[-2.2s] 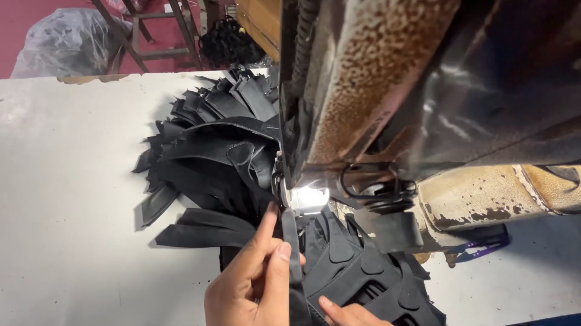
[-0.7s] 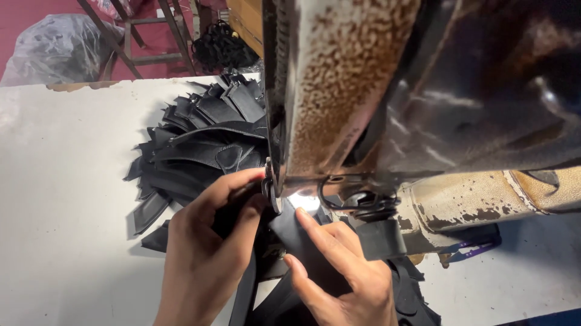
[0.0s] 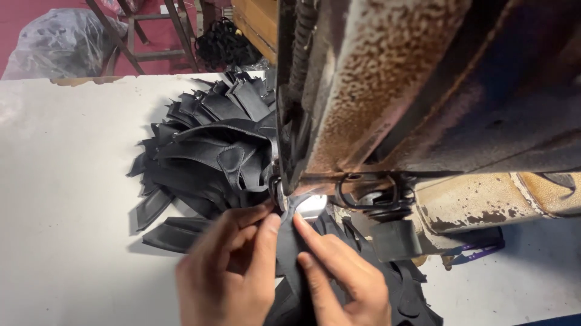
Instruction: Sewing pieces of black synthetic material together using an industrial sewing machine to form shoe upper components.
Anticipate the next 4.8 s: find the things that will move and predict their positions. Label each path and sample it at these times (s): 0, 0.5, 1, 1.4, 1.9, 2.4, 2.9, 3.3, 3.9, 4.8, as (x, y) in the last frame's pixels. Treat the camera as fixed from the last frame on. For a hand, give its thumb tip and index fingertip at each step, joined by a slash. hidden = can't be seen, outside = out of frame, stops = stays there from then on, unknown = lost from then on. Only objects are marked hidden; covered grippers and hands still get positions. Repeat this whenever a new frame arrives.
black Y-shaped sandal strap: (287, 234) (294, 233) (277, 216) (251, 203) (267, 170) (229, 168) stops
black Y-shaped sandal strap: (407, 301) (407, 301) (407, 301) (407, 301) (418, 301) (310, 297) (295, 303) (287, 300) (284, 253) (291, 219)
left hand: (272, 227)/(269, 216) (265, 203)/(279, 200) (279, 237)/(277, 213) (285, 234)/(276, 208) (290, 250)/(277, 219) (302, 275)/(302, 242) (292, 251)/(283, 221) (282, 233)/(276, 197) (272, 258)/(270, 225) (260, 213)/(272, 199)
right hand: (301, 265)/(295, 223) (301, 263)/(302, 209) (324, 223)/(321, 200) (393, 300)/(403, 258) (415, 321)/(423, 284) (368, 310)/(364, 304) outside/(312, 299) (318, 323)/(303, 289) (301, 303)/(311, 244) (307, 246)/(306, 200)

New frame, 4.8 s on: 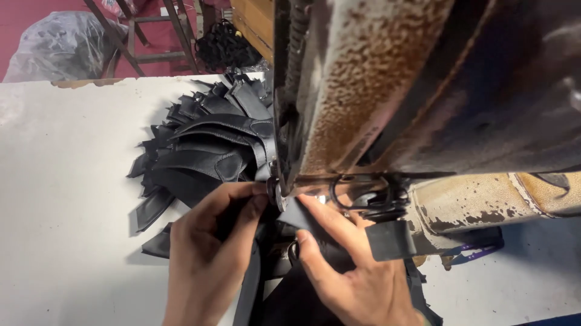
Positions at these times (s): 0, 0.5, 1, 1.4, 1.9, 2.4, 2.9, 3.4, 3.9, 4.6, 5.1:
black Y-shaped sandal strap: (289, 216) (282, 222) (295, 219) (276, 208) (253, 197) (253, 165) (247, 172) hidden hidden hidden hidden
black Y-shaped sandal strap: (410, 302) (410, 302) (410, 302) (410, 302) (410, 302) (410, 302) (418, 317) (338, 311) (352, 321) outside outside
stack of black unsewn straps: (359, 290) (359, 290) (359, 290) (359, 290) (359, 290) (359, 290) (365, 310) (360, 312) (365, 319) (381, 292) (381, 292)
left hand: (259, 210)/(270, 196) (260, 216)/(262, 204) (256, 208)/(274, 190) (270, 233)/(273, 210) (291, 236)/(280, 198) (301, 262)/(284, 227) (356, 315)/(363, 292) outside/(306, 280) outside/(314, 285) outside/(348, 305) (295, 278)/(291, 238)
right hand: (305, 243)/(304, 197) (309, 260)/(298, 223) (306, 246)/(304, 195) (333, 224)/(318, 205) (410, 324)/(430, 276) outside/(422, 288) outside/(426, 301) outside/(385, 265) outside/(386, 273) outside unknown

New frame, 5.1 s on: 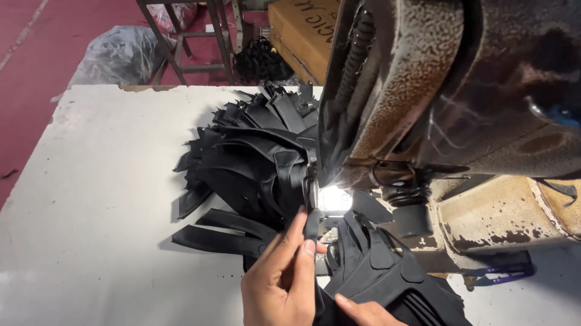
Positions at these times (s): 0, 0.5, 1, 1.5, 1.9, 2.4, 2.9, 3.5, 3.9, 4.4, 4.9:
black Y-shaped sandal strap: (316, 290) (302, 257) (301, 240) (298, 219) (298, 219) (301, 214) (307, 212) (299, 217) (299, 212) (310, 214) (294, 202)
left hand: (310, 251)/(309, 217) (297, 257)/(289, 220) (291, 247)/(292, 216) (283, 216)/(290, 197) (283, 214)/(292, 196) (284, 208)/(290, 190) (278, 207)/(293, 187) (286, 220)/(279, 196) (275, 200)/(284, 162) (285, 191)/(295, 188) (302, 226)/(297, 198)

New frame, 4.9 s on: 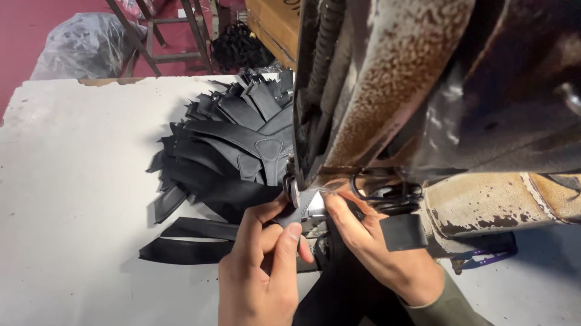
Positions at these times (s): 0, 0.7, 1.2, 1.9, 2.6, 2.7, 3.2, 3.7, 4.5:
black Y-shaped sandal strap: (283, 205) (272, 170) (264, 149) hidden hidden hidden hidden hidden hidden
black Y-shaped sandal strap: hidden hidden (392, 262) (304, 297) (293, 264) (289, 256) (291, 222) (300, 217) (290, 210)
left hand: (292, 235)/(286, 203) (330, 297)/(304, 254) (334, 291)/(301, 241) (306, 272)/(298, 228) (286, 269)/(281, 231) (284, 265)/(281, 228) (275, 222)/(276, 196) (266, 207)/(284, 182) (232, 195)/(216, 183)
right hand: (335, 216)/(329, 205) (344, 272)/(309, 224) (400, 290)/(402, 258) outside/(315, 311) (304, 310)/(314, 262) (303, 304)/(315, 253) (302, 269)/(319, 220) (297, 249)/(310, 201) (320, 254)/(310, 217)

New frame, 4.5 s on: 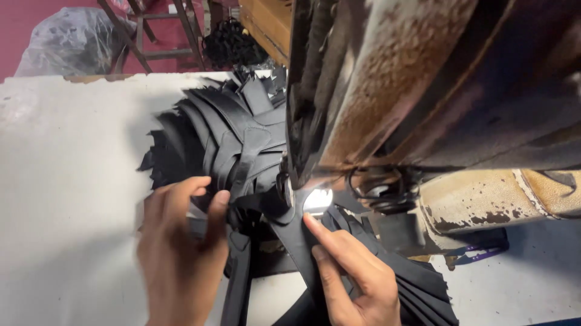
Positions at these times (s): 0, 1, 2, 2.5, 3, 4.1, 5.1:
black Y-shaped sandal strap: (283, 214) (263, 199) (249, 169) hidden hidden hidden hidden
black Y-shaped sandal strap: hidden hidden (360, 261) (293, 295) (287, 278) (292, 219) (281, 217)
left hand: (223, 200)/(206, 187) (281, 237)/(275, 205) (334, 293)/(319, 267) (294, 254)/(285, 209) (277, 275)/(270, 237) (258, 212)/(271, 194) (255, 209)/(268, 192)
right hand: (315, 260)/(305, 221) (319, 199)/(315, 187) (368, 289)/(377, 256) outside/(307, 308) (315, 315)/(306, 277) (296, 249)/(302, 199) (286, 272)/(298, 219)

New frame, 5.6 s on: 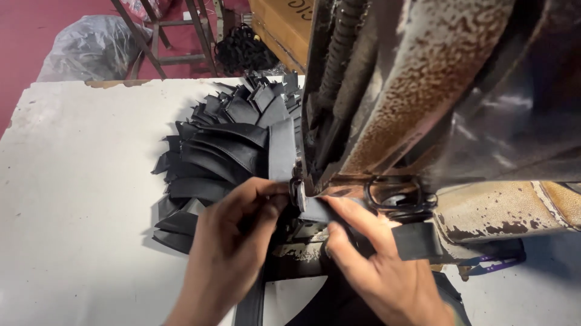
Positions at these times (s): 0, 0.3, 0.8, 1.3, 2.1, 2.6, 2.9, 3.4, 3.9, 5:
black Y-shaped sandal strap: (301, 206) (290, 203) (264, 199) (272, 167) hidden hidden hidden hidden hidden hidden
black Y-shaped sandal strap: (394, 261) (394, 261) (394, 261) (398, 270) (313, 296) (304, 256) (303, 231) (308, 225) (299, 221) (299, 197)
left hand: (276, 215)/(292, 204) (298, 229)/(294, 207) (300, 233)/(290, 208) (319, 284)/(297, 239) (301, 236)/(297, 197) (286, 267)/(283, 231) (280, 236)/(287, 207) (270, 219)/(286, 201) (284, 227)/(284, 206) (284, 224)/(295, 208)
right hand: (334, 233)/(327, 198) (361, 197)/(367, 187) (387, 258)/(384, 237) (411, 297)/(410, 261) (335, 320)/(320, 294) (316, 307)/(325, 258) (307, 289)/(325, 236) (301, 267)/(316, 218) (325, 244)/(325, 211) (340, 227)/(335, 200)

